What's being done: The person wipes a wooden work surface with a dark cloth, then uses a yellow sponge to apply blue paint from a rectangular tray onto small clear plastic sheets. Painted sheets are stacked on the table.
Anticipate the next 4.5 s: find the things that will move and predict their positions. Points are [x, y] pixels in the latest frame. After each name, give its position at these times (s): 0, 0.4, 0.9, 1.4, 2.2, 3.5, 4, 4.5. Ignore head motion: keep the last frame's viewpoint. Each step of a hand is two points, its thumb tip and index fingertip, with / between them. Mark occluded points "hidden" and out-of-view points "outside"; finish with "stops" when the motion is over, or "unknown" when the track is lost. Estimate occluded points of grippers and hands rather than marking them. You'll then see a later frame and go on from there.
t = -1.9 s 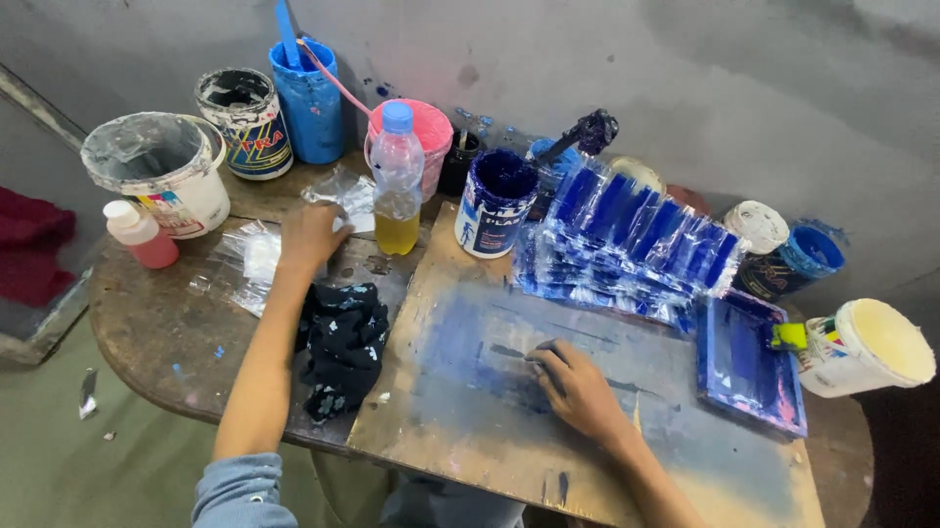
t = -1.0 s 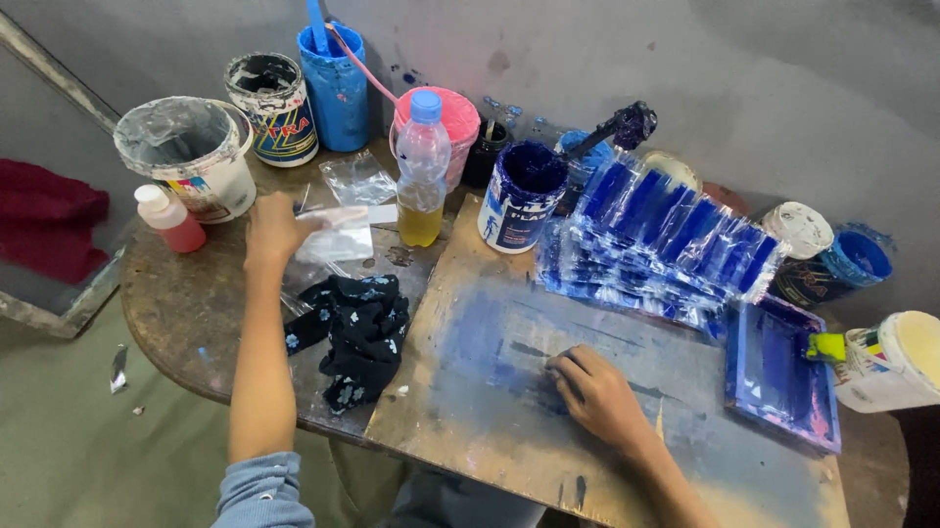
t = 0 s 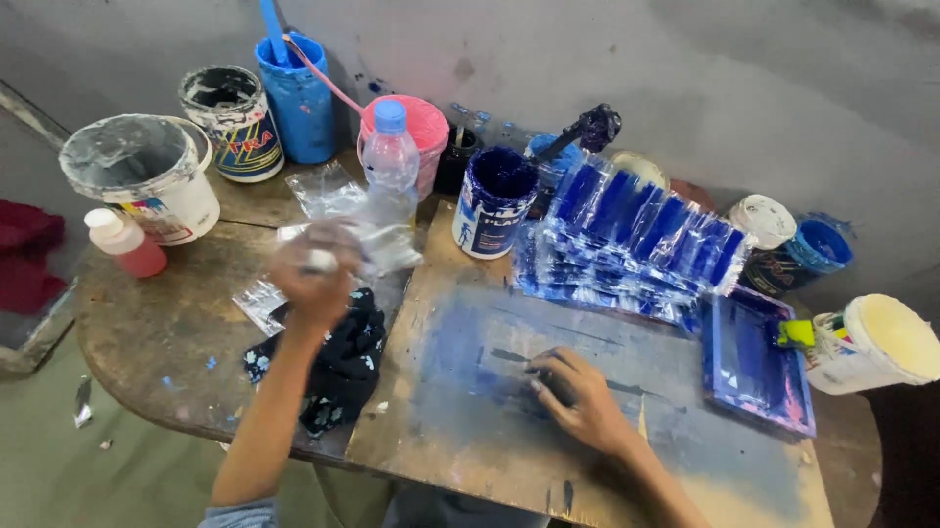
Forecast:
clear plastic sheet strip: [367, 243] [566, 369] [565, 336] [576, 336] [558, 355] [577, 360] [585, 363] [576, 361]
blue rectangular screen frame tray: [756, 359] [756, 359] [756, 359] [756, 359] [756, 359] [756, 359] [752, 358] [772, 382]
left hand: [345, 240]/[361, 267] [539, 361]/[537, 357] [515, 338]/[514, 329] [497, 292]/[496, 279] [507, 329]/[514, 284] [504, 348]/[501, 312] [516, 328]/[507, 301] [502, 307]/[496, 287]
right hand: [533, 384]/[525, 371] [551, 381]/[565, 344] [629, 338]/[612, 337] [689, 324]/[670, 333] [667, 360]/[689, 340] [734, 354]/[755, 338] [794, 375]/[790, 346] [832, 421]/[830, 367]

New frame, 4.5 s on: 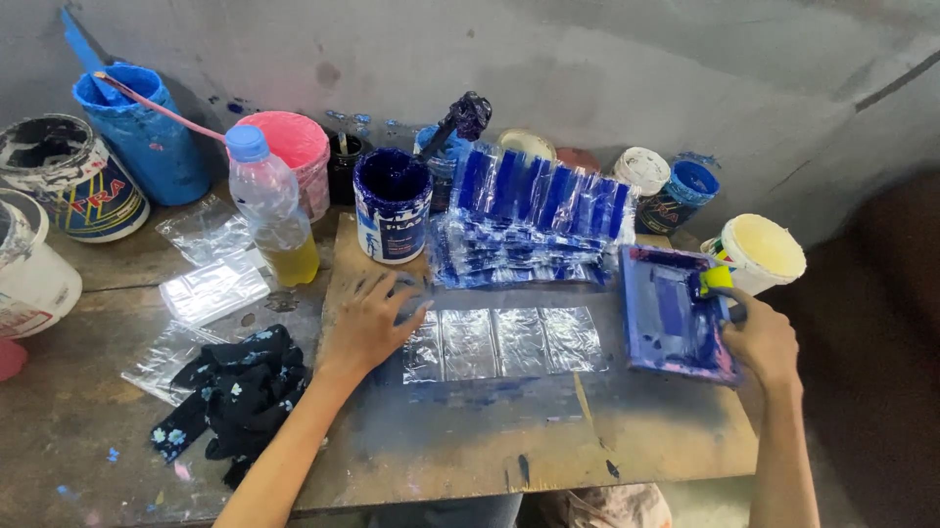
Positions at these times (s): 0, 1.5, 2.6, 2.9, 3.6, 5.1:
blue rectangular screen frame tray: [677, 312] [408, 347] stops
long paint-coated stirring stick: [441, 136] [441, 136] [441, 136] [441, 136] [404, 132] [396, 146]
left hand: [425, 309]/[415, 291] [374, 283]/[360, 274] [372, 287]/[357, 272] [374, 284]/[358, 282] [372, 282]/[362, 284] [373, 281]/[361, 265]
right hand: [727, 333]/[717, 288] [462, 352]/[455, 316] [457, 347]/[464, 311] [466, 199]/[488, 171] [392, 115]/[396, 73] [392, 134]/[386, 103]

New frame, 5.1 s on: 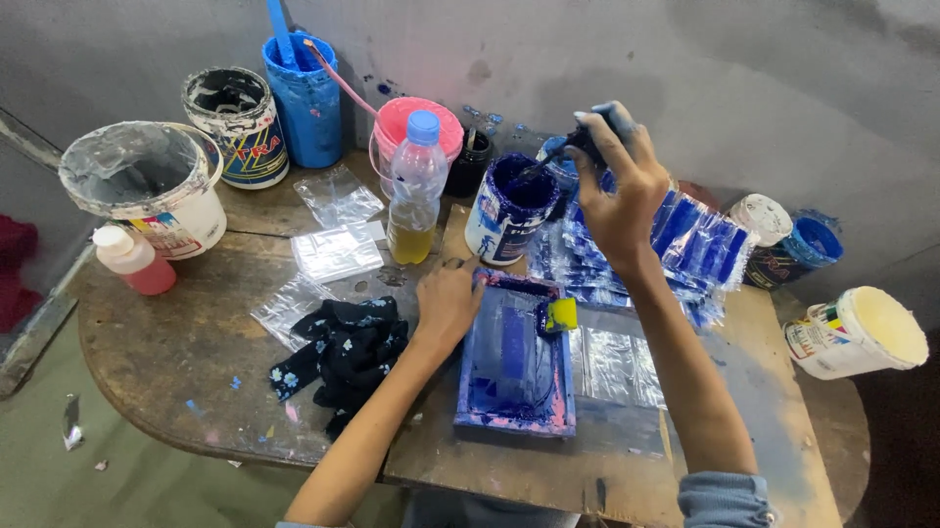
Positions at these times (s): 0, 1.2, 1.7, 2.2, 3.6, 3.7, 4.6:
long paint-coated stirring stick: [549, 155] [661, 191] [695, 184] [674, 195] [670, 197] [670, 196] [646, 196]
left hand: [485, 277]/[475, 259] [513, 289]/[499, 256] [499, 274]/[492, 253] [496, 271]/[491, 256] stops
right hand: [569, 146]/[580, 117] [778, 207]/[820, 199] [826, 214]/[877, 215] [791, 202]/[830, 194] [765, 200]/[816, 181] [768, 203]/[812, 183] [711, 203]/[763, 181]

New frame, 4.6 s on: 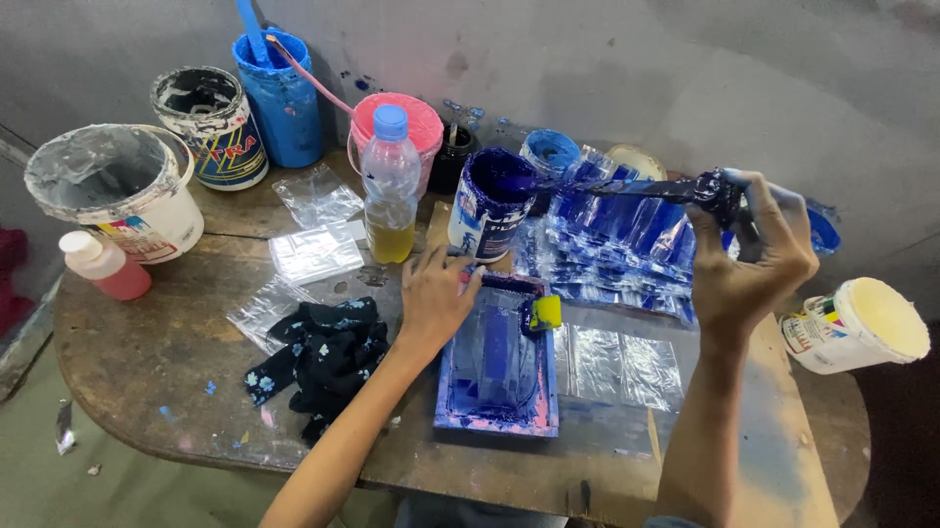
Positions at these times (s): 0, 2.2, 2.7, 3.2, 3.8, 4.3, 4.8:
long paint-coated stirring stick: [624, 188] [733, 241] [651, 252] [600, 262] [611, 253] [609, 257] [681, 240]
left hand: [478, 270]/[469, 259] [432, 253]/[426, 215] stops
right hand: [688, 194]/[741, 170] [918, 276]/[933, 273] [733, 243]/[774, 208] [635, 254]/[663, 206] [668, 240]/[706, 200] [663, 244]/[692, 205] [799, 227]/[843, 194]

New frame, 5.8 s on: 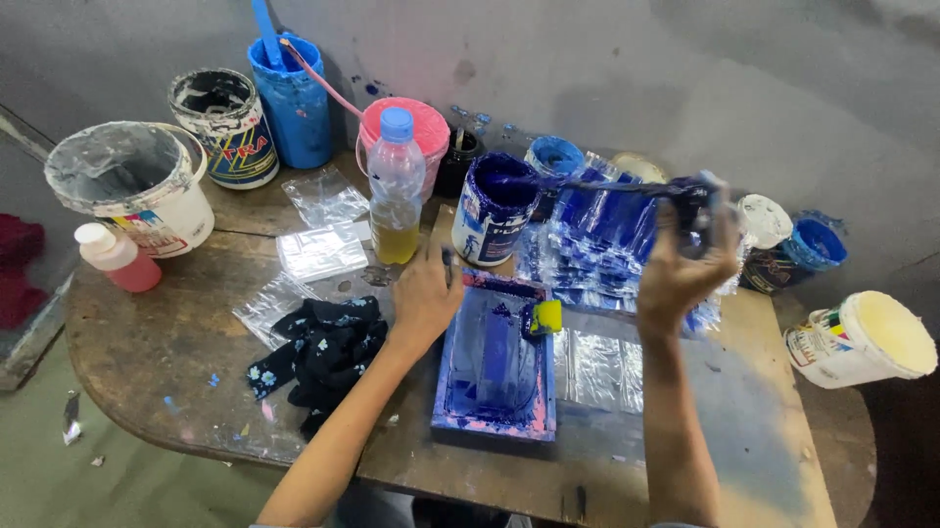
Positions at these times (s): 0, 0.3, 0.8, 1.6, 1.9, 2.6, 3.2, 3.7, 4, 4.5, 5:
yellow sponge squeegee: [546, 317] [546, 317] [546, 317] [541, 314] [519, 291] [496, 293] [494, 309] [492, 344] [490, 368] [497, 390] [542, 303]
long paint-coated stirring stick: [599, 185] [565, 197] [553, 185] [571, 184] stops
left hand: [454, 263]/[442, 243] [465, 274]/[450, 254] [461, 276]/[450, 255] [460, 277]/[453, 259] [461, 277]/[452, 257] [463, 281]/[449, 258] [462, 280]/[447, 256] [463, 279]/[450, 262] [464, 280]/[449, 263] [464, 280]/[452, 259] [465, 276]/[447, 255]
right hand: [667, 194]/[706, 170] [612, 205]/[654, 182] [612, 204]/[613, 188] [535, 314]/[556, 301] [522, 297]/[526, 286] [508, 299]/[508, 298] [505, 313]/[503, 315] [507, 348]/[499, 346] [508, 376]/[496, 369] [507, 403]/[497, 392] [544, 297]/[549, 283]

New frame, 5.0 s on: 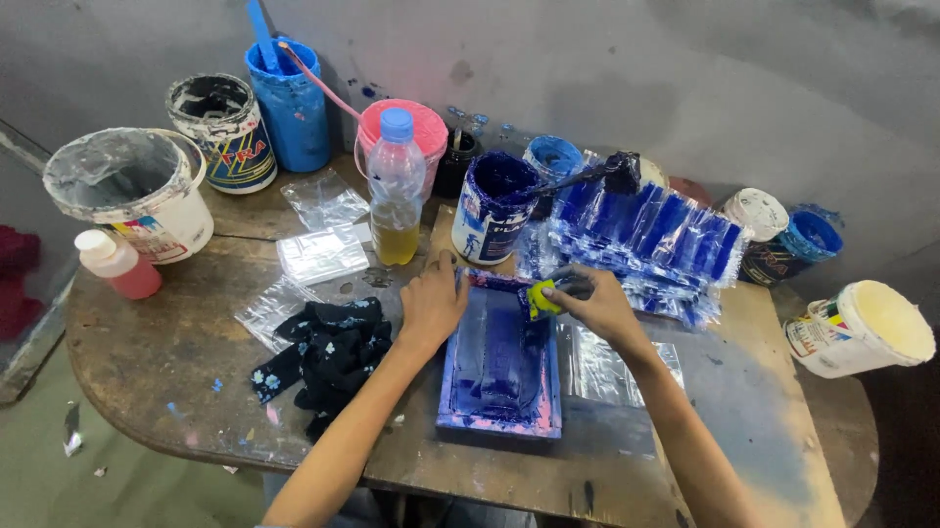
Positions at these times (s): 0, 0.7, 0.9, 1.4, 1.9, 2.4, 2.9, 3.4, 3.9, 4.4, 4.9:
clear plastic sheet strip: [586, 364] [586, 364] [595, 372] [597, 370] [597, 367] [601, 364] [602, 364] [602, 364] [603, 364] [604, 363] [608, 356]
blue rectangular screen frame tray: [499, 353] [500, 354] [499, 354] [500, 353] [498, 351] [501, 350] [501, 350] [501, 350] [500, 350] [495, 349] [466, 333]
yellow sponge squeegee: [540, 299] [572, 294] stops
left hand: [464, 275]/[445, 254] [475, 292]/[443, 298] [475, 296]/[441, 308] [478, 292]/[451, 308] [477, 290]/[450, 304] [478, 286]/[451, 305] [478, 283]/[453, 296] [476, 288]/[453, 296] [476, 290]/[447, 308] [470, 290]/[453, 295] [446, 285]/[431, 270]
right hand: [543, 293]/[547, 279] [570, 298]/[577, 299] [564, 311]/[575, 308] [558, 321]/[574, 308] stops

